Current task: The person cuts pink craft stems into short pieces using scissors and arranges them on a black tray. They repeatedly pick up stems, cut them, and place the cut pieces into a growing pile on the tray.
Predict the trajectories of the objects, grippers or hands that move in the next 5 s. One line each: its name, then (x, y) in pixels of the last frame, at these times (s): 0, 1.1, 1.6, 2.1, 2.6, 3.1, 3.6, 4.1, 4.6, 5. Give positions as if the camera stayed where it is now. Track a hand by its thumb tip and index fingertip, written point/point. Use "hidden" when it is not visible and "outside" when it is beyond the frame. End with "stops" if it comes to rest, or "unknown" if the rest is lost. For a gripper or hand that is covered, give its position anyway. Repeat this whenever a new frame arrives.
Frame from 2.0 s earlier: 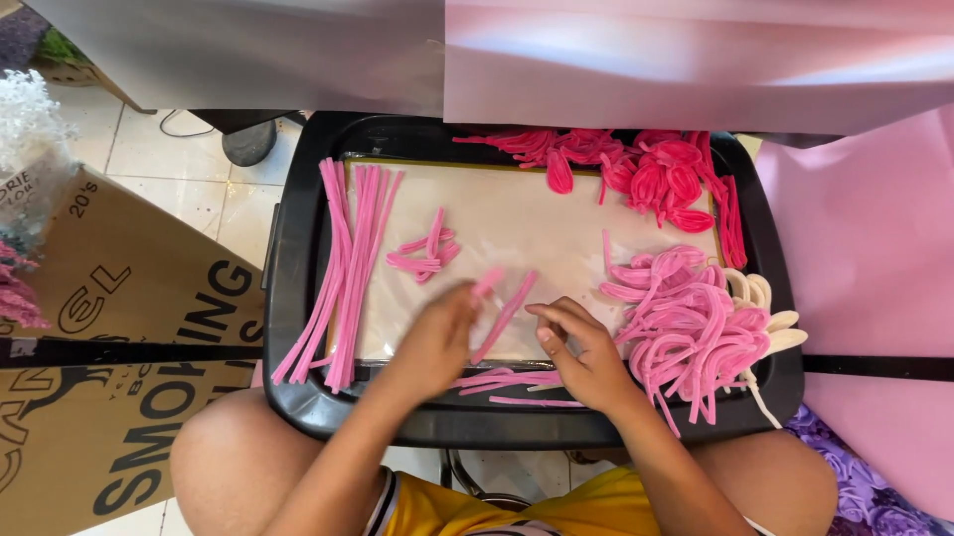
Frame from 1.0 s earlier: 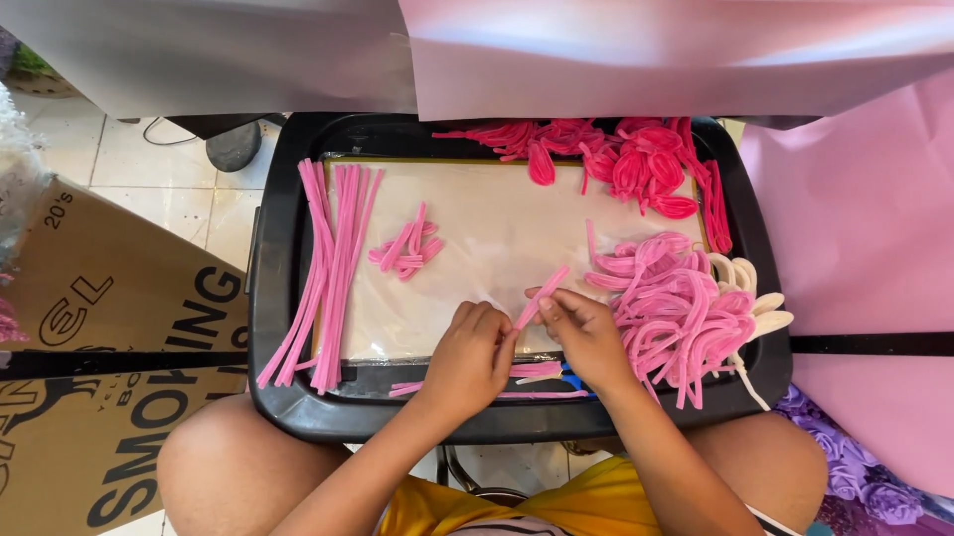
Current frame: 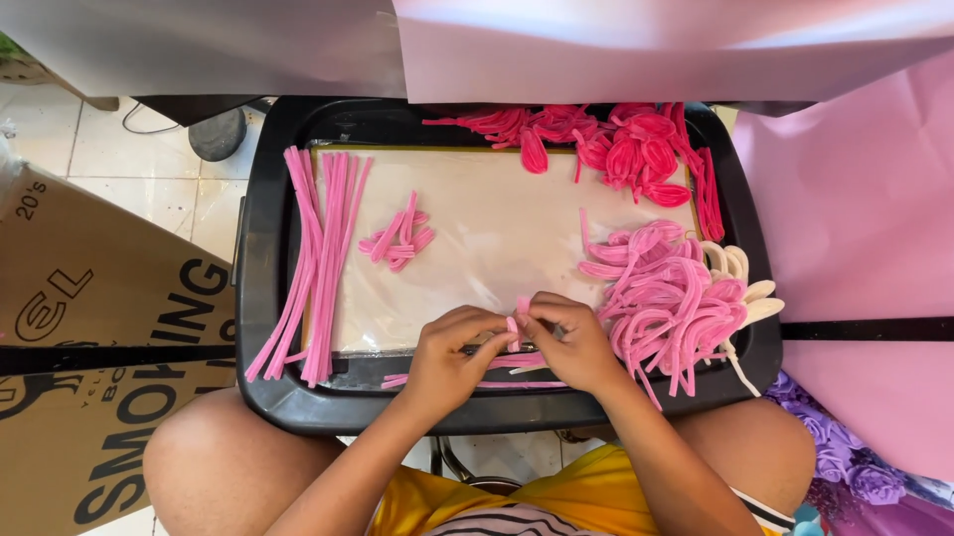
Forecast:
short folded pink stem: (517, 319) (507, 325) (504, 326) (505, 329) (498, 320) (409, 251) hidden hidden hidden hidden
pile of short pink stem pieces: (398, 237) (398, 237) (398, 237) (398, 237) (398, 237) (398, 237) (398, 237) (398, 237) (408, 226) (496, 297)
left hand: (515, 336)/(515, 327) (510, 332)/(508, 332) (510, 336)/(497, 298) (519, 334)/(525, 316) (507, 319)/(511, 315) (424, 247)/(421, 233) (472, 370)/(470, 353) (467, 364)/(469, 365) (430, 267)/(423, 233) (492, 323)/(501, 306)
right hand: (512, 314)/(517, 339) (506, 340)/(521, 357) (496, 347)/(509, 350) (513, 330)/(502, 353) (511, 339)/(510, 366) (487, 366)/(504, 392) (541, 372)/(542, 363) (551, 366)/(552, 367) (547, 369)/(542, 361) (538, 374)/(538, 363)

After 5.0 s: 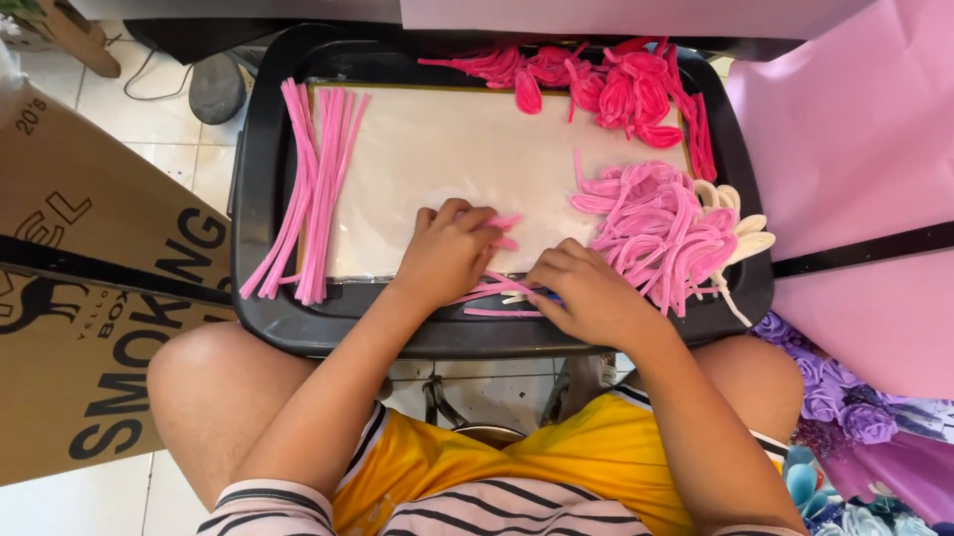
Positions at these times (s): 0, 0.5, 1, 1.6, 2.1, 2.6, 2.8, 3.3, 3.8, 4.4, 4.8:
pile of short pink stem pieces: (492, 231) (475, 260) stops
bunch of long pink stems: (315, 192) (315, 192) (339, 203) (308, 171) (300, 177) (296, 179) (294, 184) (313, 188) (323, 196) (297, 205) (297, 205)
long pink stem: hidden hidden hidden hidden hidden hidden hidden hidden hidden (397, 174) (484, 201)
long pink stem: hidden hidden hidden hidden hidden hidden hidden hidden hidden (399, 174) (487, 200)
bendable long pink stem: hidden hidden hidden hidden hidden hidden hidden hidden hidden (397, 176) (483, 201)
left hand: (487, 255)/(497, 241) (435, 228)/(440, 203) (314, 200)/(318, 189) (301, 187)/(305, 191) (293, 192)/(294, 180) (279, 189)/(281, 191) (269, 181)/(276, 185) (329, 215)/(312, 210) (323, 224)/(332, 225) (380, 229)/(386, 220) (465, 267)/(474, 255)
right hand: (532, 300)/(532, 291) (530, 291)/(529, 293) (536, 279)/(530, 280) (534, 282)/(529, 283) (533, 281)/(526, 281) (532, 282)/(526, 282) (532, 284)/(527, 283) (531, 283)/(527, 283) (533, 284)/(528, 283) (526, 267)/(517, 250) (491, 271)/(484, 253)

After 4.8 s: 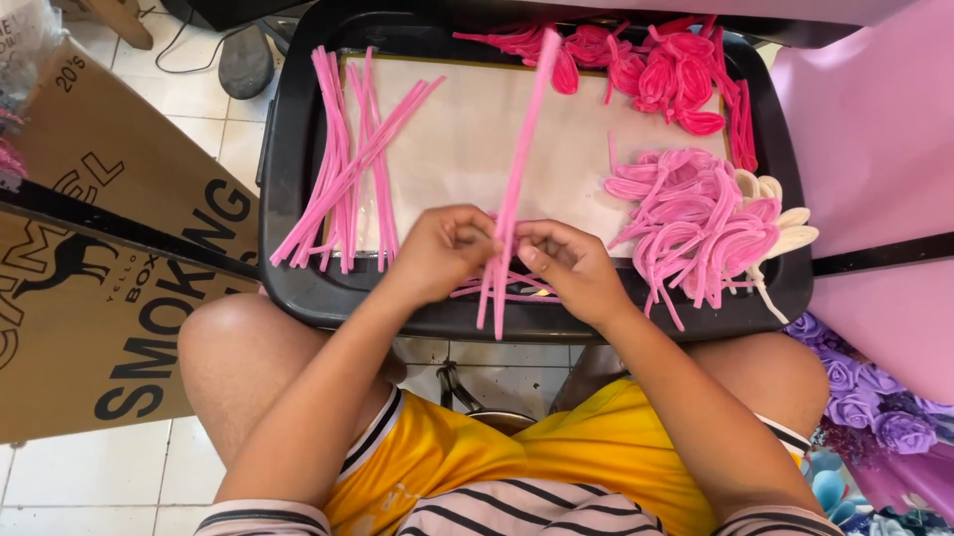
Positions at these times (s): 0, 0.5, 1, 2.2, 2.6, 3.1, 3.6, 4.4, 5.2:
long pink stem: (519, 176) (545, 203) (568, 201) (407, 131) stops
long pink stem: (522, 176) (551, 200) (573, 201) (415, 156) stops
bendable long pink stem: (516, 179) (548, 205) (565, 207) (484, 211) (462, 250) (531, 303) (521, 247) (530, 255) (657, 159)
left hand: (493, 246)/(503, 234) (521, 263)/(524, 256) (530, 256)/(538, 249) (482, 226)/(504, 221) (457, 209)/(481, 215) (521, 244)/(551, 245) (516, 251)/(530, 280) (526, 259)/(530, 303) (519, 266)/(511, 275)
right hand: (521, 250)/(514, 232) (522, 247)/(523, 246) (529, 239)/(533, 246) (501, 287)/(484, 277) (483, 339)/(471, 342) (535, 257)/(535, 254) (524, 253)/(524, 243) (532, 249)/(523, 238) (735, 115)/(719, 116)

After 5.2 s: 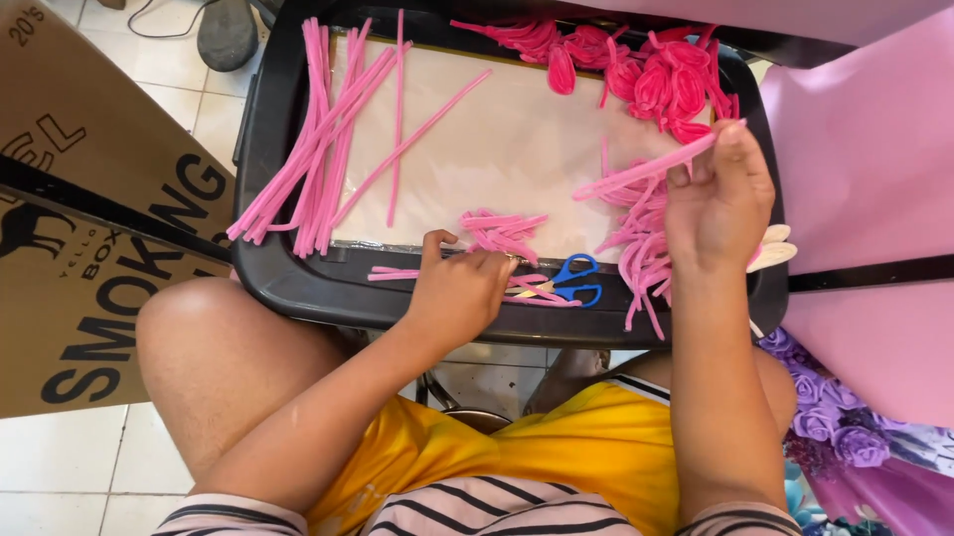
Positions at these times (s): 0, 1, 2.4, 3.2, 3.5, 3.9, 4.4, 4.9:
pair of half-length pink stems: (417, 274) (509, 192) (507, 209) (519, 220) (496, 205) (479, 224) (480, 217) (463, 199)
bent pink stem piece: hidden hidden (543, 236) (540, 237) (555, 238) (537, 248) (556, 256) (507, 275)
left hand: (507, 266)/(498, 275) (496, 237)/(500, 228) (512, 262)/(513, 252) (512, 272)/(512, 262) (500, 251)/(501, 242) (511, 264)/(508, 256) (524, 274)/(513, 262) (505, 246)/(498, 246)
right hand: (732, 129)/(716, 128) (515, 220)/(515, 210) (535, 242)/(540, 214) (533, 237)/(529, 227) (557, 225)/(550, 215) (535, 236)/(533, 231) (557, 245)/(550, 244) (521, 267)/(513, 228)

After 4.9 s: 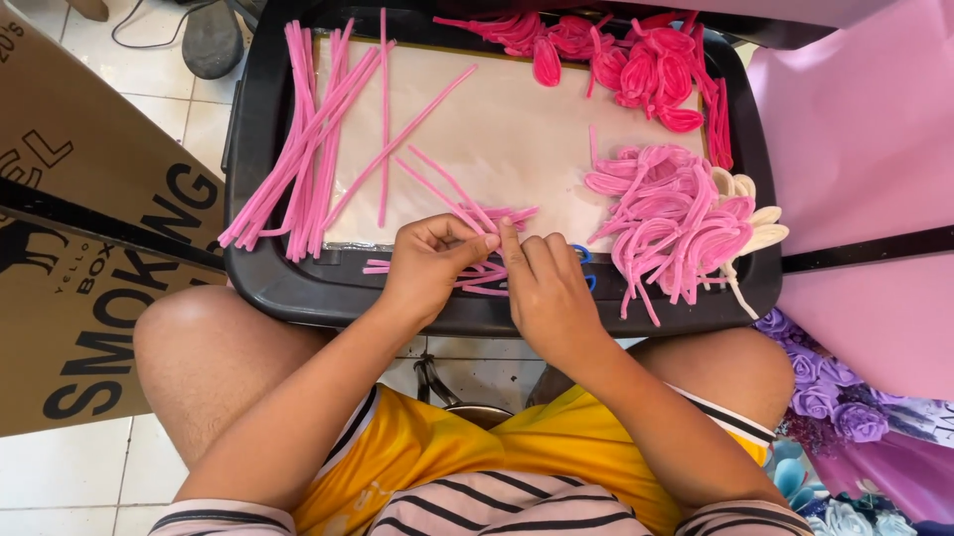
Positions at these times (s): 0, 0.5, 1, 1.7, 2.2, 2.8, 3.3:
pair of half-length pink stems: (452, 195) (427, 186) (422, 177) (374, 140) (434, 179) (423, 207) (423, 207)
half-length pink stem: hidden (476, 277) (530, 245) (589, 212) (577, 224) (535, 238) (544, 226)
half-length pink stem: hidden (466, 282) (512, 285) (569, 324) stops
left hand: (497, 239)/(489, 240) (463, 210)/(450, 212) (454, 208)/(440, 208) (397, 183)/(387, 180) (441, 213)/(435, 196) (518, 258)/(525, 257) (520, 253)/(528, 246)
right hand: (513, 260)/(503, 221) (516, 277)/(510, 262) (553, 254)/(536, 230) (597, 238)/(587, 204) (574, 222)/(570, 209) (530, 242)/(531, 241) (545, 224)/(542, 221)

